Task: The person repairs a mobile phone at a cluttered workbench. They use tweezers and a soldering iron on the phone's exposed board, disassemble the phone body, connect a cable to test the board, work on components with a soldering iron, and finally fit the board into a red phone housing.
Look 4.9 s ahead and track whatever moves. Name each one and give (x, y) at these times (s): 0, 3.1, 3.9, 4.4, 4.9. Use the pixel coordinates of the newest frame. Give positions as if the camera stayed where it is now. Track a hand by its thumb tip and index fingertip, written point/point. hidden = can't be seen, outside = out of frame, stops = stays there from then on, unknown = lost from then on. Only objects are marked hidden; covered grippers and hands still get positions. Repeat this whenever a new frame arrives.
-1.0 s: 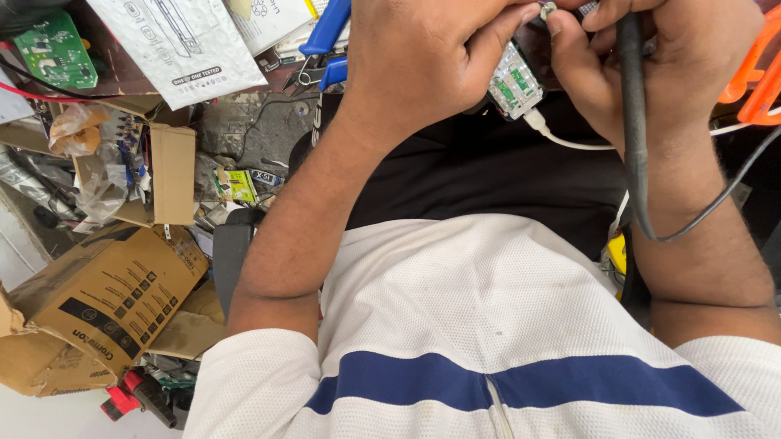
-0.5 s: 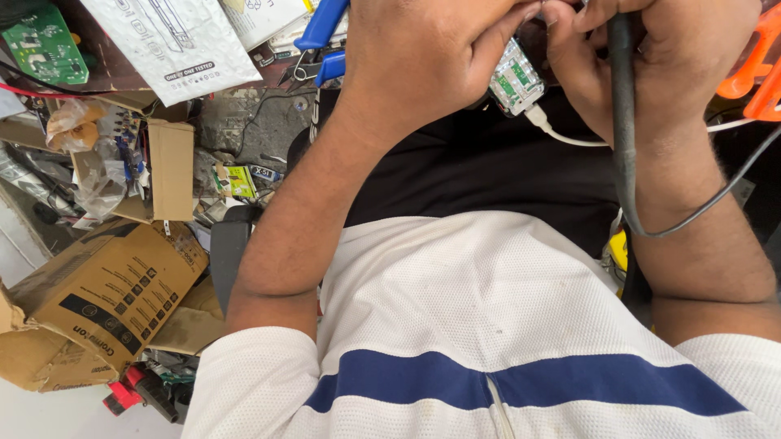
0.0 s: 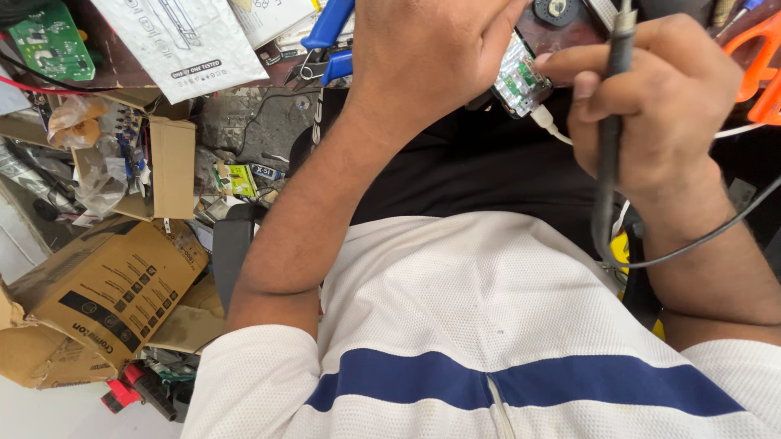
black soldering iron: (614, 91) (620, 56) (637, 37) (642, 11) (658, 6)
left hand: outside/(507, 2) outside outside stops
right hand: (585, 55)/(601, 94) (586, 17)/(616, 21) outside outside outside

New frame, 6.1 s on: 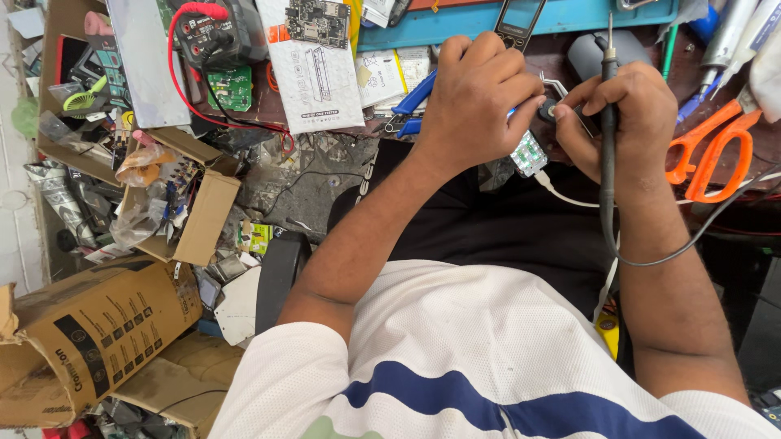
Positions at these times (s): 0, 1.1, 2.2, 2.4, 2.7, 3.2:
black soldering iron: (608, 116) (599, 125) (591, 128) (589, 126) (592, 124) (606, 129)
right hand: (563, 104)/(598, 107) (554, 111)/(590, 109) (551, 114)/(580, 115) (552, 116)/(580, 116) (554, 113)/(580, 115) (554, 118)/(579, 109)

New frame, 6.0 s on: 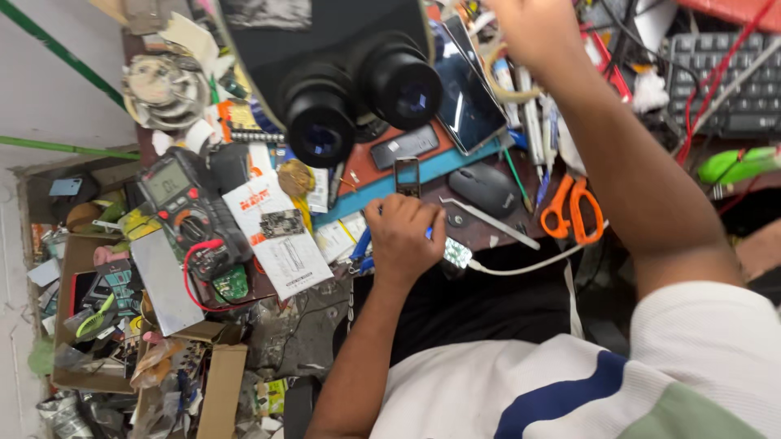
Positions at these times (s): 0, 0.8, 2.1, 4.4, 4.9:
left hand: (443, 210)/(435, 210) (443, 213)/(440, 209) (584, 183)/(584, 144) unknown
right hand: outside (512, 255)/(519, 240) (468, 334)/(481, 335) (587, 141)/(587, 109) (604, 111)/(612, 105)

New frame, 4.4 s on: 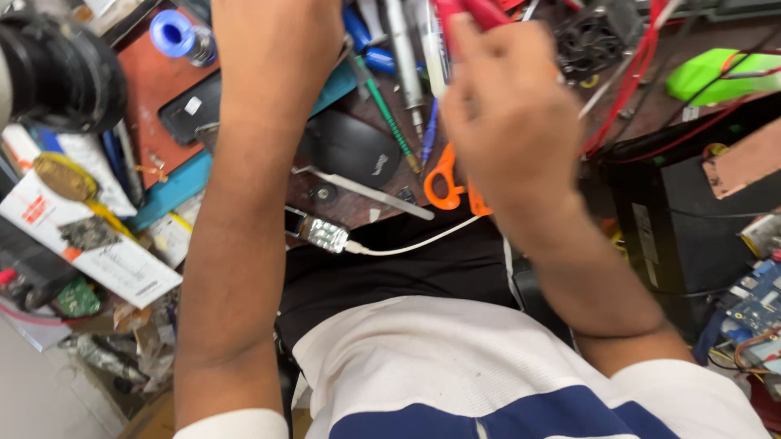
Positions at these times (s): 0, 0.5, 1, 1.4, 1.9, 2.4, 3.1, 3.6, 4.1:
red phone housing: (473, 15) (497, 1) outside outside outside outside (399, 72) (403, 116) (501, 113)
black phone keypad piece: hidden hidden hidden hidden hidden hidden hidden (363, 125) (379, 205)
black cable: hidden hidden hidden outside outside (513, 47) (524, 58) stops
right hand: (470, 69)/(460, 15) (501, 6)/outside (497, 3)/outside (437, 73)/(446, 26) (533, 43)/(545, 14) (581, 76)/(583, 56) (460, 150)/(493, 95) (425, 193)/(433, 79) (519, 192)/(478, 90)

